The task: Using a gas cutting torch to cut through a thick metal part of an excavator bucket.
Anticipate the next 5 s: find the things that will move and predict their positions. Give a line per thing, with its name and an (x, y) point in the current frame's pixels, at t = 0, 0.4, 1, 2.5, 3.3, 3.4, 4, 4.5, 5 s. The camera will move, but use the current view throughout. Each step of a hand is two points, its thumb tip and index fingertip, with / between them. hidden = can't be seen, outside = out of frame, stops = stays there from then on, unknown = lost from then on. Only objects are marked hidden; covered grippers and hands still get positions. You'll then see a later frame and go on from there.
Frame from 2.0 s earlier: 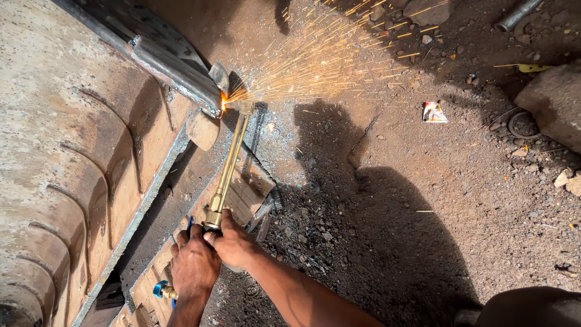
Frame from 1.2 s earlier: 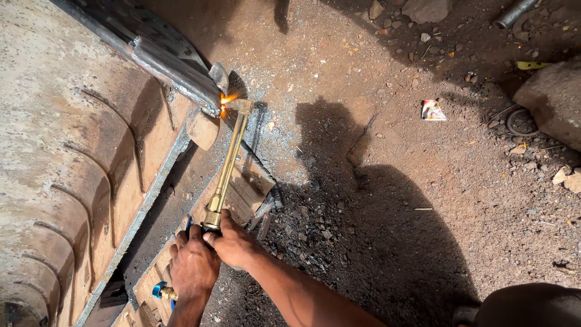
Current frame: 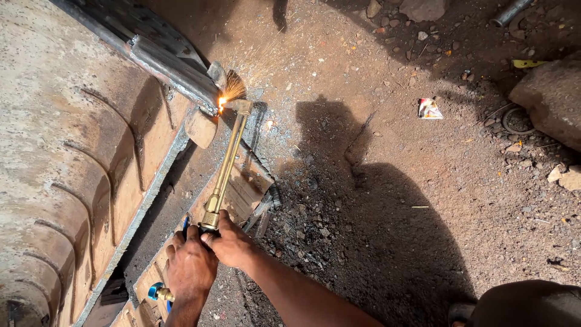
left hand: (209, 246)/(195, 233) (209, 249)/(193, 232) (209, 250)/(193, 232) (201, 241)/(184, 219) (196, 239)/(184, 217) (196, 239)/(184, 220) (195, 240)/(183, 220) stops
right hand: (203, 235)/(227, 209) (203, 237)/(226, 208) (201, 236)/(227, 209) (193, 235)/(212, 207) (191, 235)/(207, 206) (191, 235)/(208, 208) (189, 236)/(208, 208) stops

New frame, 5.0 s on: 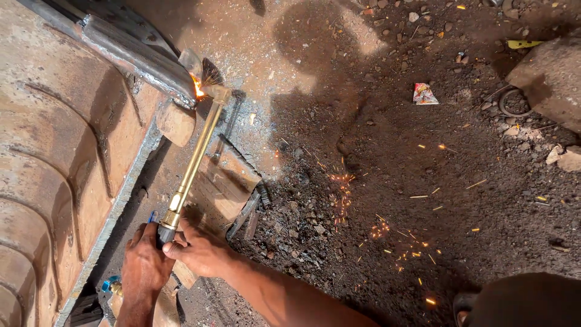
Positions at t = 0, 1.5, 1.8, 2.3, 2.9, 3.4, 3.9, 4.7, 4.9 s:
brass gas cutting torch: (195, 162) (188, 163) (188, 164) (186, 163) stops
left hand: (172, 247)/(155, 225) (161, 252)/(148, 234) (163, 253)/(148, 234) (162, 251)/(147, 234) (159, 253)/(149, 239) (159, 252)/(149, 237) stops
right hand: (163, 249)/(186, 213) (158, 254)/(177, 212) (157, 256)/(178, 212) (156, 254)/(179, 212) (157, 254)/(174, 213) (158, 253)/(182, 212) (153, 253)/(175, 219) stops

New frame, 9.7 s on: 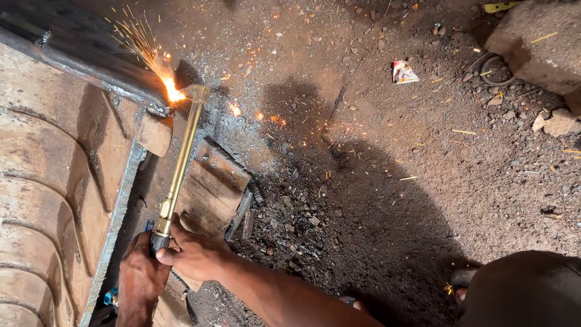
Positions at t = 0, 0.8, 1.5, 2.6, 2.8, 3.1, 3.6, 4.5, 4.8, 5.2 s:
left hand: (165, 255)/(154, 236) (165, 255)/(153, 234) (167, 253)/(157, 233) (160, 257)/(150, 233) (165, 253)/(154, 232) (167, 252)/(160, 233) (165, 250)/(160, 232) (184, 243)/(167, 222) (181, 248)/(167, 226) (182, 251)/(167, 226)
right hand: (157, 256)/(177, 213) (155, 255)/(172, 214) (154, 253)/(170, 212) (151, 251)/(174, 214) (156, 249)/(177, 213) (158, 247)/(176, 213) (159, 248)/(179, 215) (163, 242)/(186, 207) stops

